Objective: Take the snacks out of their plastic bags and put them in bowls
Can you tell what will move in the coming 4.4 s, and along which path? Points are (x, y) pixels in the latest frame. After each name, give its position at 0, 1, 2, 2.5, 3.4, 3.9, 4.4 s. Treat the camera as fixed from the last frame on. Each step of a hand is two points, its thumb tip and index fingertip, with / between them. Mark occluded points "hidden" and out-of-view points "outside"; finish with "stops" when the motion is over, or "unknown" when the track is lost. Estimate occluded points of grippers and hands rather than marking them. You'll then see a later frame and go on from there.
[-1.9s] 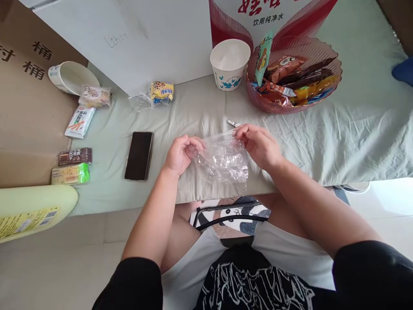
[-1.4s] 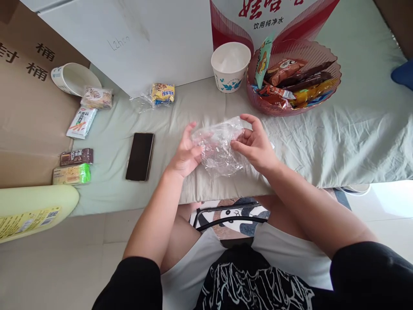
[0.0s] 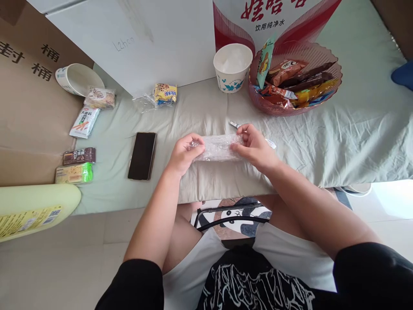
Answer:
clear plastic wrap: (217, 148) (223, 146) hidden hidden (233, 61) stops
clear plastic wrap: (149, 101) (149, 101) (149, 101) (149, 101) (151, 101) (200, 106) (214, 123)
yellow and blue cookie packets: (166, 95) (166, 95) (166, 95) (166, 95) (163, 98) (222, 118) (222, 148)
left hand: (205, 144)/(202, 145) (219, 145)/(228, 138) (211, 128)/(214, 137) (202, 128)/(207, 142) (186, 125)/(186, 143) (195, 123)/(196, 137) (227, 147)/(233, 135)
right hand: (229, 145)/(237, 136) (223, 152)/(228, 141) (233, 61)/(231, 59) unknown

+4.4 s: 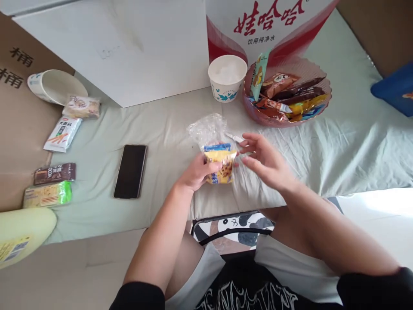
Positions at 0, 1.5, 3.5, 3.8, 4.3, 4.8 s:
clear plastic wrap: (210, 138) (191, 140) (213, 135) (211, 132) (214, 159) (165, 155)
yellow and blue cookie packets: (219, 164) (187, 138) (229, 149) (228, 144) (247, 146) (235, 152)
white utility knife: (237, 139) (240, 145) (250, 145) stops
left hand: (225, 164)/(230, 149) (203, 149)/(176, 128) (215, 150)/(208, 150) (215, 151)/(204, 155) (163, 137)/(176, 146) (91, 134)/(108, 141)
right hand: (235, 159)/(232, 141) (242, 151)/(236, 147) (234, 150)/(231, 142) (238, 147)/(235, 142) (249, 139)/(232, 141) (259, 134)/(230, 138)

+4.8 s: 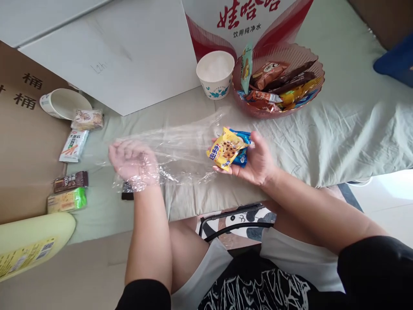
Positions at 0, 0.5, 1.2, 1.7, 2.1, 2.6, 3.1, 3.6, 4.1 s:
clear plastic wrap: (165, 157) (183, 147) (187, 164) (209, 148) (211, 150) (222, 156) (216, 159) (214, 141) (244, 185)
yellow and blue cookie packets: (229, 148) (271, 120) (268, 74) stops
left hand: (94, 143)/(109, 148) (153, 130)/(153, 150) (143, 148)/(157, 166) (168, 140)/(168, 145) (173, 132)/(169, 142) (167, 143)/(159, 151) (165, 136)/(159, 153) (173, 142)/(169, 134) (197, 158)/(196, 152)
right hand: (246, 128)/(222, 135) (259, 128)/(268, 98) (222, 158)/(226, 128) (252, 131)/(242, 117) (238, 131)/(239, 133) (266, 122)/(262, 121) (259, 126)/(260, 137) (250, 132)/(260, 107) (239, 145)/(226, 149)

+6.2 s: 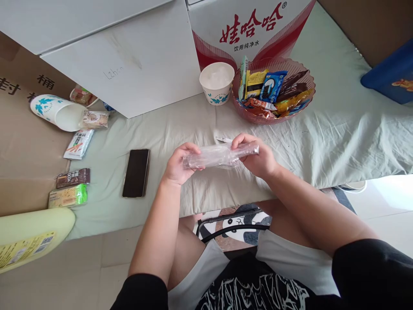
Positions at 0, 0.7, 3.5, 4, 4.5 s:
clear plastic wrap: (219, 155) (223, 150) hidden hidden (217, 78)
green-edged cracker packets: (68, 195) (68, 195) (40, 216) (65, 209) (166, 151)
clear plastic wrap: (68, 195) (68, 195) (40, 216) (65, 209) (172, 161)
left hand: (193, 146)/(194, 154) (225, 161)/(221, 149) unknown
right hand: (240, 140)/(235, 149) (221, 158)/(223, 156) (80, 209)/(69, 213) (96, 207)/(88, 204) (181, 190)/(178, 146)

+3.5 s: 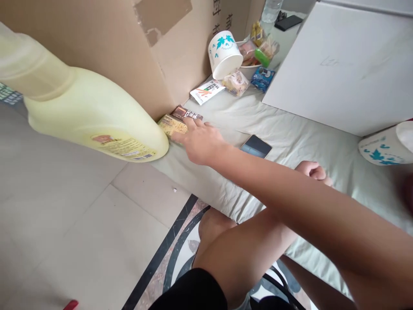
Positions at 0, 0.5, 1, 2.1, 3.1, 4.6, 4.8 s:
green-edged cracker packets: (173, 127) (187, 137) outside outside outside outside (396, 211)
clear plastic wrap: (173, 127) (187, 137) outside outside outside outside (398, 213)
right hand: (194, 146)/(177, 139) (202, 154)/(193, 144) outside (400, 234)/(385, 217) (407, 235)/(381, 223) outside (410, 235)/(408, 219)

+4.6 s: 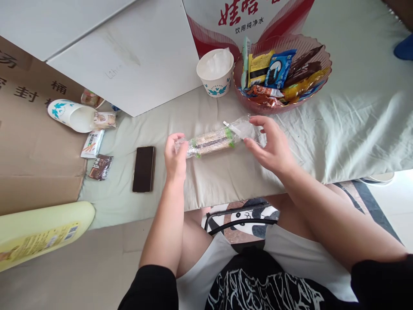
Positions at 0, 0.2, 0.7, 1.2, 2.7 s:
green-edged cracker packets: (212, 142) (213, 142) (214, 144) (218, 153) (305, 62)
clear plastic wrap: (218, 140) (215, 142) (214, 145) (218, 154) (224, 163)
left hand: (183, 143)/(183, 139) (185, 152)/(186, 140) (191, 149)/(191, 147) (199, 176)/(200, 181) (191, 148)/(189, 150)
right hand: (248, 138)/(248, 124) (251, 139)/(244, 129) (240, 144)/(234, 139) (250, 156)/(245, 157) (282, 101)/(311, 46)

